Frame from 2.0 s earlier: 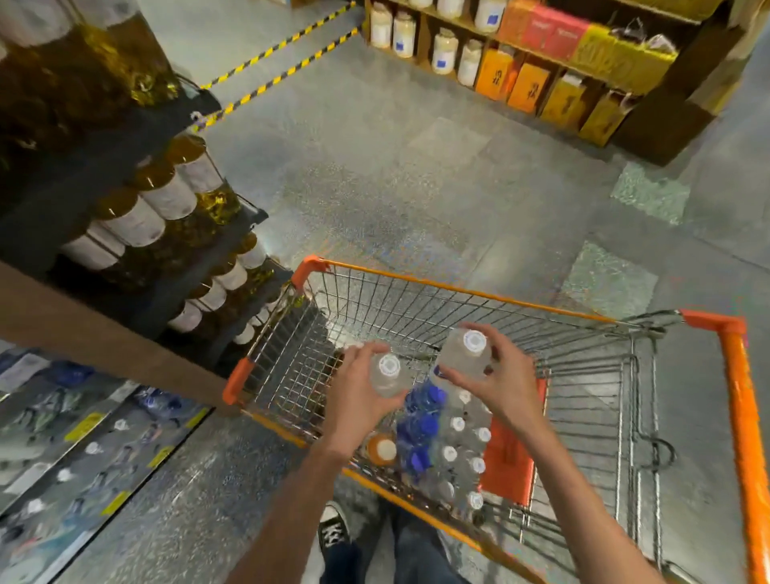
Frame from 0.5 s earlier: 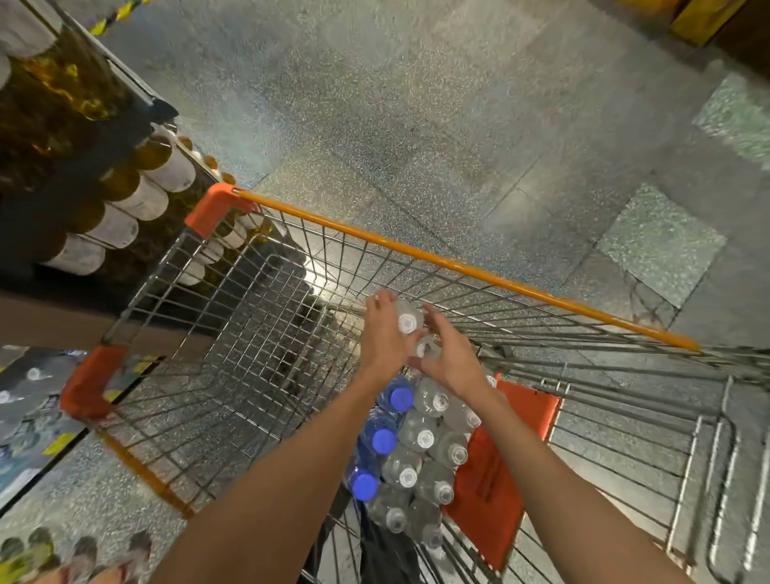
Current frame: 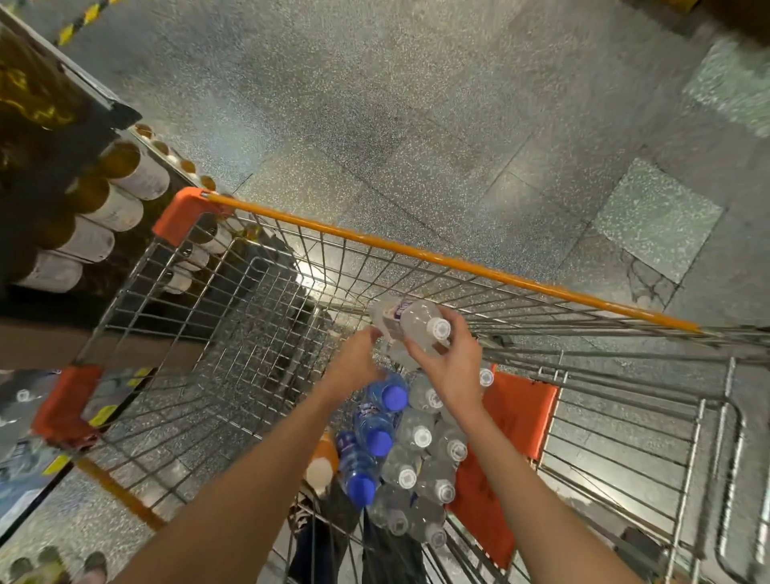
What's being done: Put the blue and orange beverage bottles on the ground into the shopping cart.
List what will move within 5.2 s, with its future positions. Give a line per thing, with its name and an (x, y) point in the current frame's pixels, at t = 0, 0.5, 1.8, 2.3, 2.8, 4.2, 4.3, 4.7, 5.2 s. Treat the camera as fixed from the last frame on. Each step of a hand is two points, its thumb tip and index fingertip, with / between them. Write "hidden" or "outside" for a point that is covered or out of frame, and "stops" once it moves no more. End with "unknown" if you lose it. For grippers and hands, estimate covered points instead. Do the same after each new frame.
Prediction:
clear bottle with white cap: (395, 344) (408, 353) (408, 360) stops
clear bottle with white cap: (421, 323) (438, 326) (418, 331) stops
left hand: (384, 373)/(379, 336) (423, 375)/(400, 355) (337, 435)/(326, 420) outside outside outside outside outside unknown
right hand: (407, 342)/(436, 313) (417, 331)/(454, 329) (399, 411)/(399, 402) outside outside outside outside outside unknown

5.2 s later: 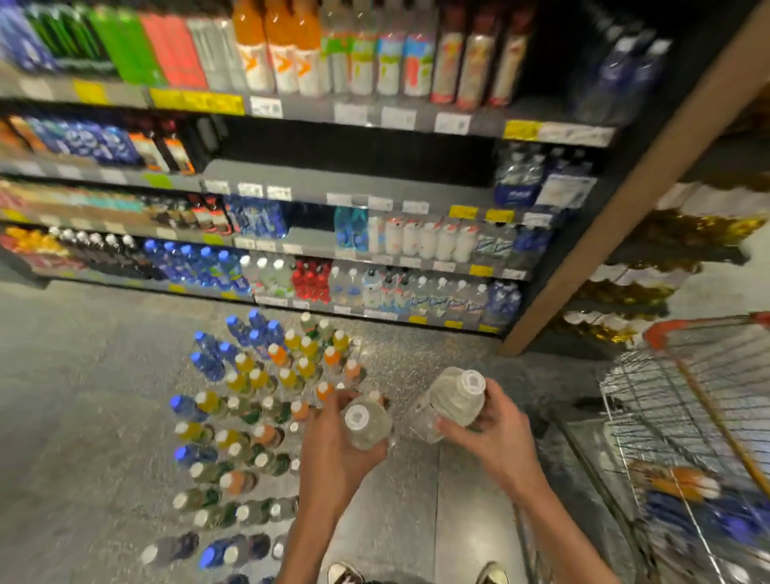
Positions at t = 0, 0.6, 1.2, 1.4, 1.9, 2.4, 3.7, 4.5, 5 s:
clear bottle with white cap: (366, 423) outside outside outside outside outside outside outside hidden
clear bottle with white cap: (450, 402) outside outside outside outside outside outside outside hidden
left hand: (393, 447)/(361, 402) (677, 406)/(637, 347) outside outside outside outside outside outside (598, 379)/(601, 377)
right hand: (435, 427)/(456, 387) (765, 416)/outside outside outside outside outside outside outside (687, 374)/(682, 367)

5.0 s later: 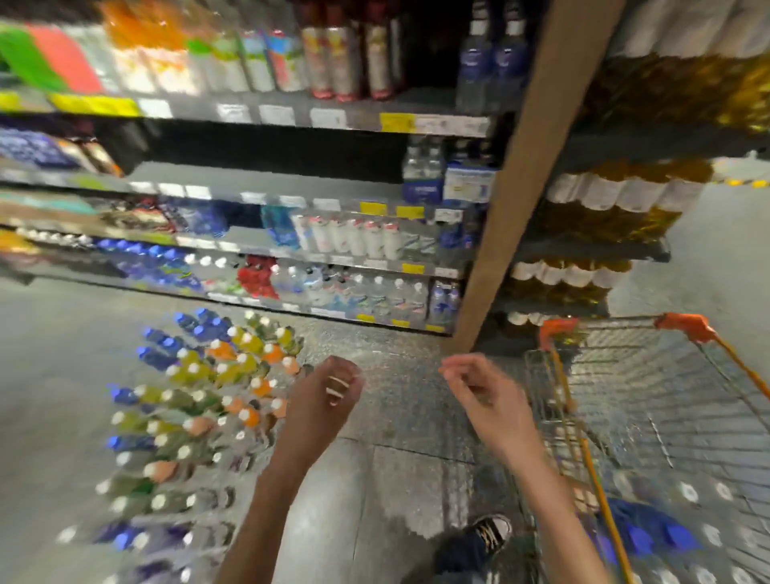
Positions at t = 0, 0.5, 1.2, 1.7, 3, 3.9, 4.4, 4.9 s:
clear bottle with white cap: hidden hidden (103, 440) (210, 456) (155, 407) (452, 355) (645, 355) (682, 400)
clear bottle with white cap: hidden hidden (217, 436) (217, 436) (203, 385) (571, 428) outside outside
left hand: (358, 381)/(358, 379) (61, 516)/(58, 511) (91, 467)/(84, 469) (214, 463)/(203, 454) (171, 420)/(153, 383) (463, 386)/(468, 328) (653, 396)/(669, 338) (685, 435)/(698, 387)
right hand: (447, 378)/(444, 370) (165, 459)/(164, 447) (143, 412)/(136, 406) (232, 442)/(228, 431) (190, 402)/(203, 375) (541, 440)/(596, 402) (766, 511)/outside outside

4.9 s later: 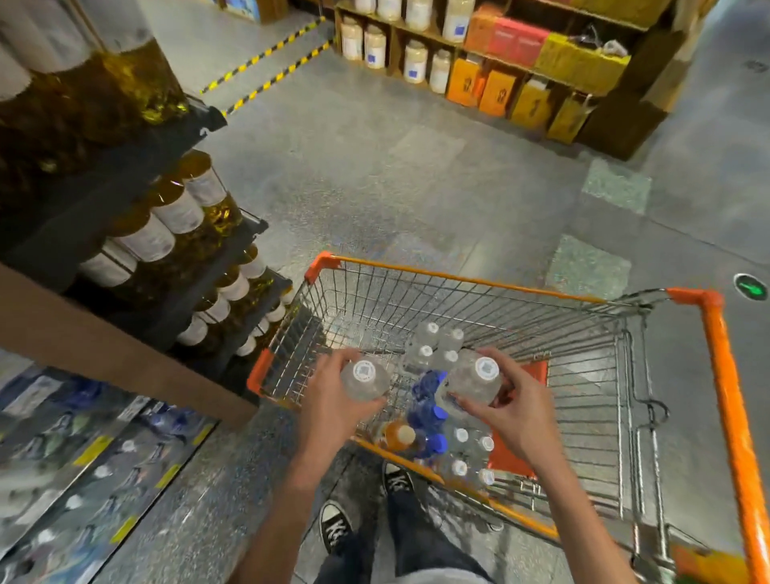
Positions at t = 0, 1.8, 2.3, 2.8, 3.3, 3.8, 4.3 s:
clear bottle with white cap: (365, 378) (406, 405) (407, 399) (409, 386) hidden hidden hidden
clear bottle with white cap: (472, 380) (412, 372) (412, 370) (413, 374) (413, 374) hidden hidden
left hand: (389, 401)/(361, 358) (411, 399)/(407, 393) (416, 410)/(402, 394) (399, 384)/(391, 380) (292, 497)/(284, 493) outside outside
right hand: (455, 405)/(475, 355) (412, 381)/(409, 363) (418, 373)/(411, 361) (429, 369)/(427, 361) (338, 427)/(331, 424) outside outside

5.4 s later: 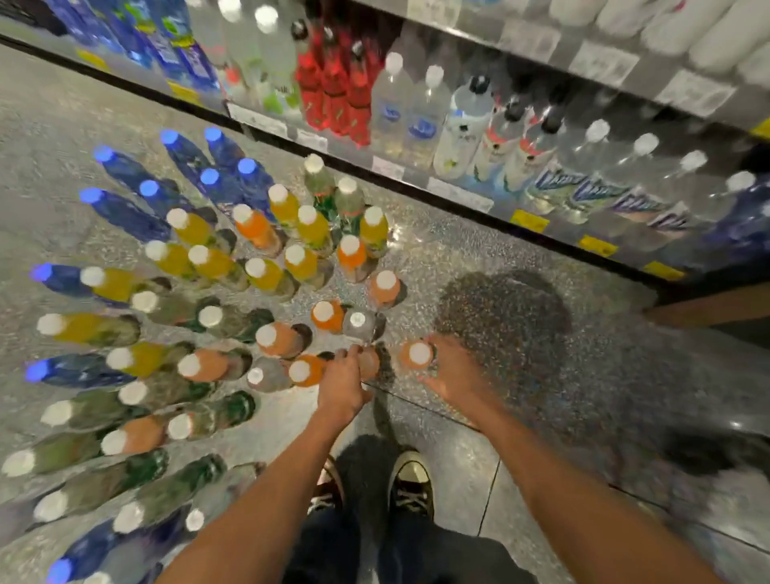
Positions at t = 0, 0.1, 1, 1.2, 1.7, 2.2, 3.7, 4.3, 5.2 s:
peach drink bottle with white cap: (366, 362) (369, 361) (481, 369) hidden hidden hidden hidden outside outside
peach drink bottle with white cap: (415, 355) (415, 355) (567, 361) outside hidden hidden hidden outside outside
left hand: (375, 395)/(359, 352) (372, 393)/(362, 347) (485, 388)/(481, 322) unknown
right hand: (418, 383)/(427, 345) (413, 383)/(423, 340) (603, 428)/(635, 336) unknown

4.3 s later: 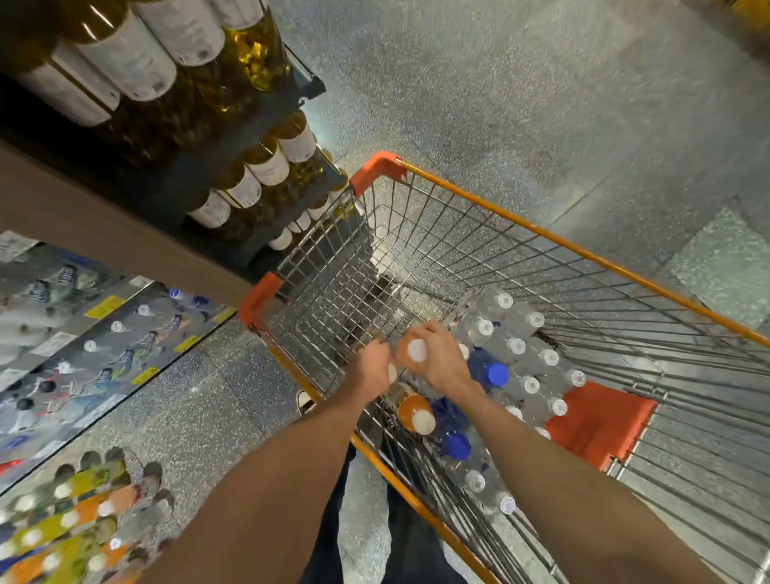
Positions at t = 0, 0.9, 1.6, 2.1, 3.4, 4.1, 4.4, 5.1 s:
peach drink bottle with white cap: (387, 373) (391, 384) (342, 467) hidden hidden hidden hidden hidden
clear bottle with white cap: hidden hidden hidden hidden outside (124, 532) (116, 539) outside
peach drink bottle with white cap: (126, 497) (126, 497) (126, 497) (126, 497) (126, 497) (123, 500) (117, 503) outside
left hand: (385, 379)/(386, 357) (393, 387)/(379, 353) (199, 468)/(187, 453) outside outside (123, 546)/(111, 529) (115, 557)/(98, 535) outside
right hand: (408, 372)/(407, 337) (413, 377)/(420, 338) (301, 413)/(291, 397) outside outside (118, 523)/(108, 502) (108, 511)/(99, 508) outside

